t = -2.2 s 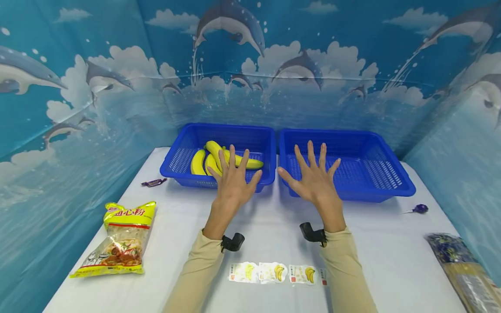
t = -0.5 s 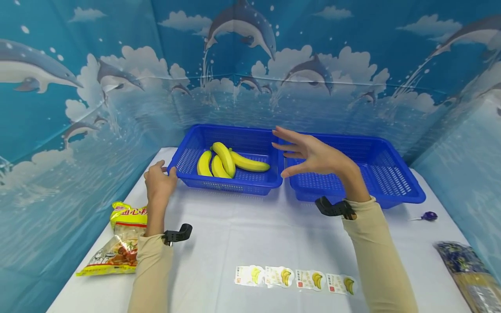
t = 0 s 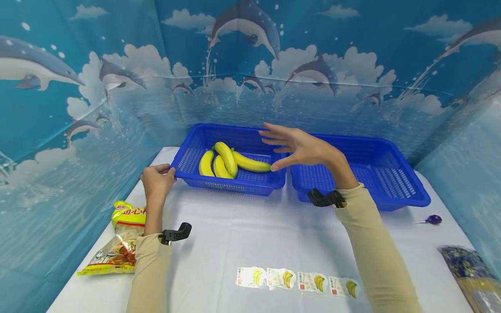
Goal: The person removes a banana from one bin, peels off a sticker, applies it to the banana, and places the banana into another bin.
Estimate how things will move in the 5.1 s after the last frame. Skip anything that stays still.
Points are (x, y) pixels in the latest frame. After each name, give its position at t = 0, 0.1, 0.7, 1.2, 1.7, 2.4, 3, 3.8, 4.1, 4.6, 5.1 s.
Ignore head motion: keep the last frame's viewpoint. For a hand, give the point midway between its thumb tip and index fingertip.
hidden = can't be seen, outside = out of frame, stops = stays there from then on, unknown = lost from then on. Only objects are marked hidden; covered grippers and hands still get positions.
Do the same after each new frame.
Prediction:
yellow banana: (250, 164) (250, 164) (250, 164) (250, 164) (250, 164) (250, 164) (251, 164) (252, 156) (254, 150) (254, 145) (257, 150)
right hand: (274, 145) (272, 144) (265, 139) (259, 140) (253, 148) (249, 153) (252, 157) (252, 152) (255, 146) (256, 141) (261, 145)

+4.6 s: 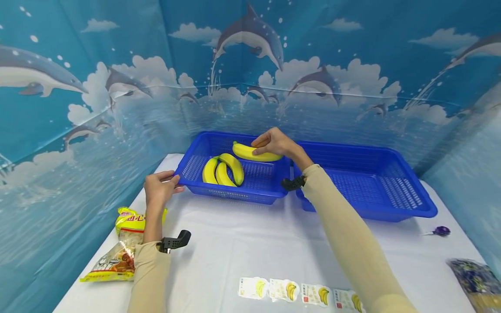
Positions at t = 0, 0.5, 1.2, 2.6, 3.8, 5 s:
yellow banana: (258, 154) (260, 158) (269, 186) (286, 229) (289, 241) (289, 239)
left hand: (183, 174) (183, 174) (184, 174) (185, 174) (185, 174) (284, 264)
right hand: (259, 150) (264, 154) (280, 186) (298, 231) (302, 243) (303, 243)

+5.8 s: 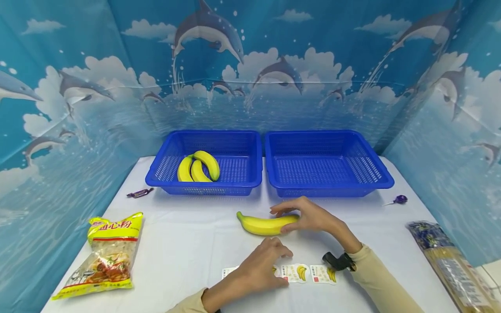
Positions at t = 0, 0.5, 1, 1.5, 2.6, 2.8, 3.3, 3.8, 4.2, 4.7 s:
banana label sticker: (324, 274) (324, 274) (318, 279) (314, 276) (289, 242) (292, 242) (293, 241) (289, 243) (291, 244) (295, 245)
strip of banana stickers: (281, 274) (279, 275) (274, 281) (271, 279) (257, 257) (259, 256) (260, 253) (257, 254) (253, 257) (254, 264)
left hand: (297, 271) (292, 276) (291, 283) (289, 274) (281, 244) (282, 242) (282, 240) (282, 240) (280, 242) (279, 249)
right hand: (282, 222) (284, 221) (285, 221) (284, 218) (288, 227) (287, 234) (287, 240) (289, 241) stops

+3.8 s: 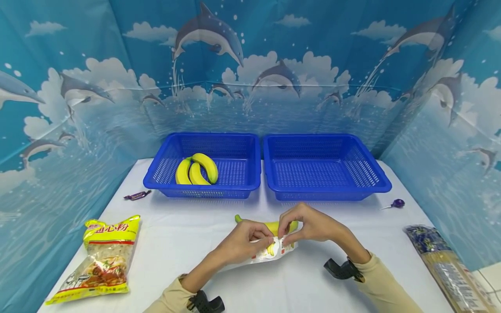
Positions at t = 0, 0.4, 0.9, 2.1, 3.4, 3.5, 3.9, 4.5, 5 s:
banana label sticker: (289, 244) (291, 245) (294, 246) (287, 245) (282, 240) (280, 236) (274, 228) stops
strip of banana stickers: (257, 256) (252, 259) (253, 266) (259, 268) stops
left hand: (281, 241) (279, 244) (278, 251) (281, 261) (279, 243) (277, 240) (270, 231) stops
right hand: (289, 243) (291, 244) (291, 244) (287, 240) (282, 235) (283, 233) (284, 224) stops

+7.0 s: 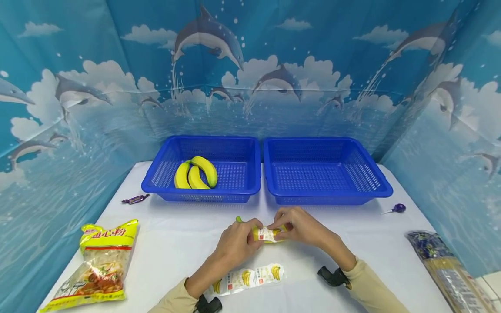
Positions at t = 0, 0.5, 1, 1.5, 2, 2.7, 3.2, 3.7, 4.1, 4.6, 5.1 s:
yellow banana: (265, 234) (264, 234) (265, 235) (264, 236) (264, 236) (265, 236) (268, 236) (276, 237) (291, 243) (303, 242) (305, 230)
banana label sticker: (268, 235) (269, 235) (270, 236) (269, 237) (269, 236) (270, 236) (274, 235) (282, 237) (299, 243) (312, 240) (316, 227)
left hand: (270, 235) (270, 235) (271, 238) (271, 235) (268, 235) (266, 235) (271, 231) (275, 211) (280, 207) (280, 200) (279, 197)
right hand: (279, 235) (279, 236) (279, 236) (279, 237) (279, 237) (280, 237) (283, 236) (291, 238) (309, 242) (321, 238) (324, 226)

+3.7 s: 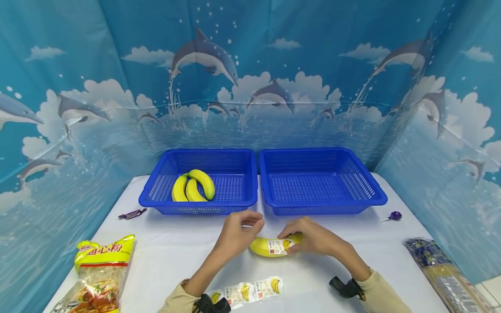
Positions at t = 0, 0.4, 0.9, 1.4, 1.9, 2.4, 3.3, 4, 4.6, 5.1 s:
yellow banana: (273, 246) (288, 252) (300, 249) (300, 237) (299, 211) (290, 181) (290, 170) (290, 174) (290, 178) (290, 178)
banana label sticker: (279, 247) (297, 252) (309, 248) (312, 234) (310, 210) (300, 180) (295, 170) (293, 173) (294, 178) (294, 178)
left hand: (271, 220) (277, 216) (277, 209) (276, 206) (276, 204) (274, 203) stops
right hand: (289, 247) (306, 251) (318, 246) (320, 233) (319, 209) (310, 180) (305, 168) (303, 173) (304, 178) (304, 177)

